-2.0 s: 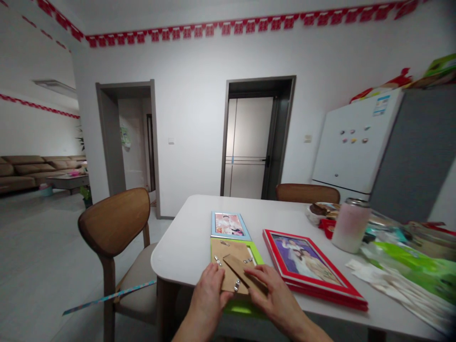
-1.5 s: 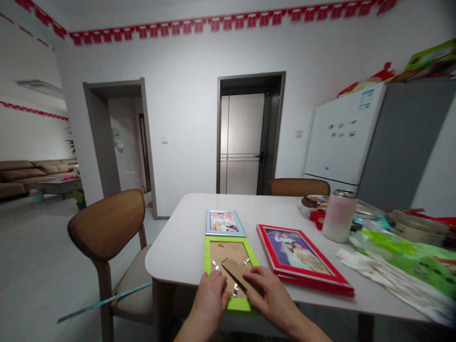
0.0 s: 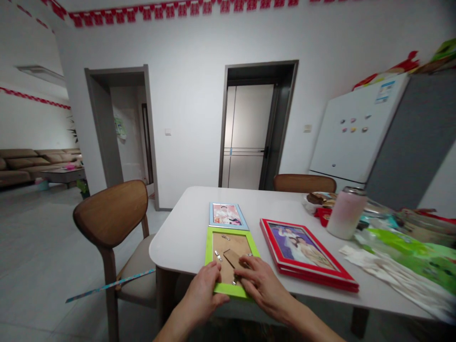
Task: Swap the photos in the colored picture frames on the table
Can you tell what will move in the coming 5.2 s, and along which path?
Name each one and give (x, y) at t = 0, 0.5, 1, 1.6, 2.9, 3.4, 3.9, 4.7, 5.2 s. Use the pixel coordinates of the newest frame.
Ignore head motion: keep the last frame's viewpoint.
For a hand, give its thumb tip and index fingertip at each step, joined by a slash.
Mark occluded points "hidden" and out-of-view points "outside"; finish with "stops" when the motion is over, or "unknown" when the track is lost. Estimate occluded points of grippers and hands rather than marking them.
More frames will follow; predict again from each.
green picture frame: (234, 261) (232, 261) (229, 264) (232, 267) (262, 232) (304, 232) (296, 241) (302, 245) (302, 245)
light blue picture frame: (227, 216) (227, 216) (227, 216) (227, 216) (227, 216) (227, 216) (227, 216) (229, 239) (238, 233)
pink portrait photo with cream printed back: (227, 215) (227, 215) (227, 215) (227, 215) (227, 215) (227, 215) (227, 215) (229, 238) hidden
left hand: (225, 299)/(225, 271) (225, 301)/(225, 271) (226, 303)/(225, 275) (221, 314)/(218, 273) (258, 257)/(255, 250) (287, 246)/(278, 231) (266, 249)/(258, 237) (223, 281)/(228, 296) (224, 263)/(224, 245)
right hand: (245, 278)/(234, 273) (232, 272)/(223, 267) (221, 261)/(213, 263) (227, 238)/(229, 240) (262, 255)/(252, 251) (337, 241)/(330, 230) (319, 240)/(314, 230) (234, 272)/(225, 258) (256, 235)/(243, 227)

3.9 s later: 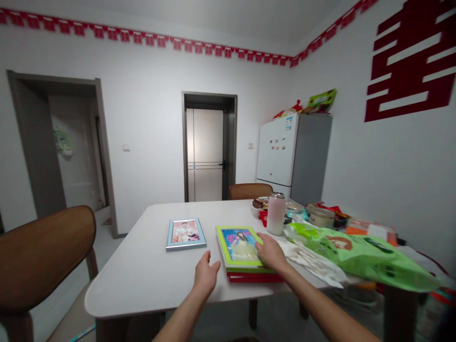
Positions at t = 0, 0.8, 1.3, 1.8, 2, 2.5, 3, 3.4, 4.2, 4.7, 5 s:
light blue picture frame: (186, 233) (182, 260) (184, 252) (184, 280) (183, 281) (184, 283) (180, 282) (180, 281) (181, 283) (178, 279) (179, 285)
brown backing board with stand: hidden hidden hidden (170, 282) (170, 284) (173, 283) (164, 284) (164, 283) (167, 283) (161, 281) (162, 279)
pink portrait photo with cream printed back: (186, 232) (184, 258) hidden hidden hidden hidden hidden hidden hidden hidden hidden
left hand: (218, 262)/(211, 250) (171, 313)/(179, 328) (169, 290)/(170, 269) (193, 315)/(199, 299) (195, 316)/(202, 302) (178, 326)/(176, 305) (177, 327)/(177, 302) (177, 326)/(177, 304) (179, 329)/(177, 300) (177, 322)/(174, 303) (169, 297)/(165, 276)
right hand: (256, 242)/(254, 234) (186, 297)/(178, 283) (197, 252)/(191, 245) (206, 277)/(203, 273) (208, 279)/(205, 280) (204, 271)/(202, 273) (185, 303)/(177, 303) (176, 287)/(172, 286) (180, 259)/(180, 259) (189, 289)/(186, 278) (189, 276)/(186, 273)

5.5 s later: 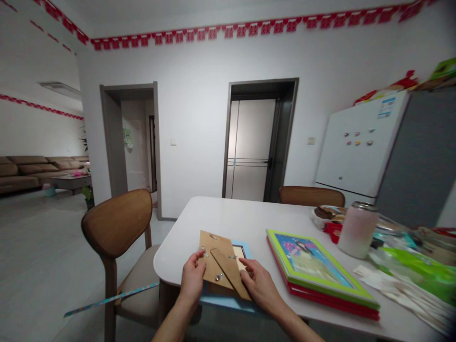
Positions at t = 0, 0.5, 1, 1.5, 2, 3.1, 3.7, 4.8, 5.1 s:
light blue picture frame: (236, 278) (235, 271) (241, 265) (240, 272) stops
brown backing board with stand: (222, 262) (186, 263) (178, 262) (178, 262) (178, 262) (178, 262) (178, 262) (184, 258) (188, 251)
pink portrait photo with cream printed back: (239, 254) (234, 269) (237, 259) (202, 260) (206, 266) (243, 261) (238, 265) (238, 270) (238, 270)
left hand: (205, 262)/(204, 252) (168, 264)/(168, 254) (250, 281)/(246, 256) (188, 263)/(186, 251) (190, 280)/(190, 268) (222, 272)/(216, 255) (226, 298)/(223, 274) (165, 286)/(168, 264) (179, 278)/(182, 260)
right hand: (244, 270)/(238, 260) (257, 271)/(257, 254) (255, 258)/(258, 240) (260, 271)/(257, 258) (252, 271)/(249, 258) (254, 260)/(245, 248) (251, 259)/(244, 250) (185, 282)/(188, 266) (201, 274)/(194, 262)

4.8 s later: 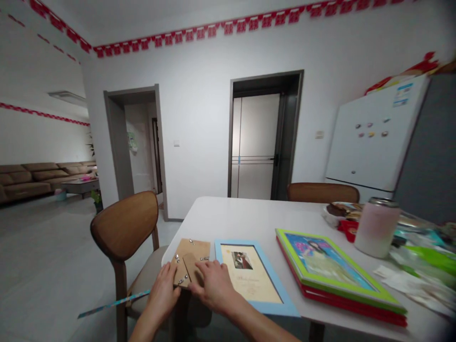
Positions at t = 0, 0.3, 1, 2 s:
brown backing board with stand: (191, 262) (195, 255) (256, 271) (248, 273)
left hand: (173, 288)/(175, 266) (187, 281)/(190, 262) (246, 301)/(245, 289) (244, 313)/(242, 288)
right hand: (194, 285)/(196, 269) (209, 276)/(202, 264) (266, 287)/(257, 278) (253, 295)/(245, 298)

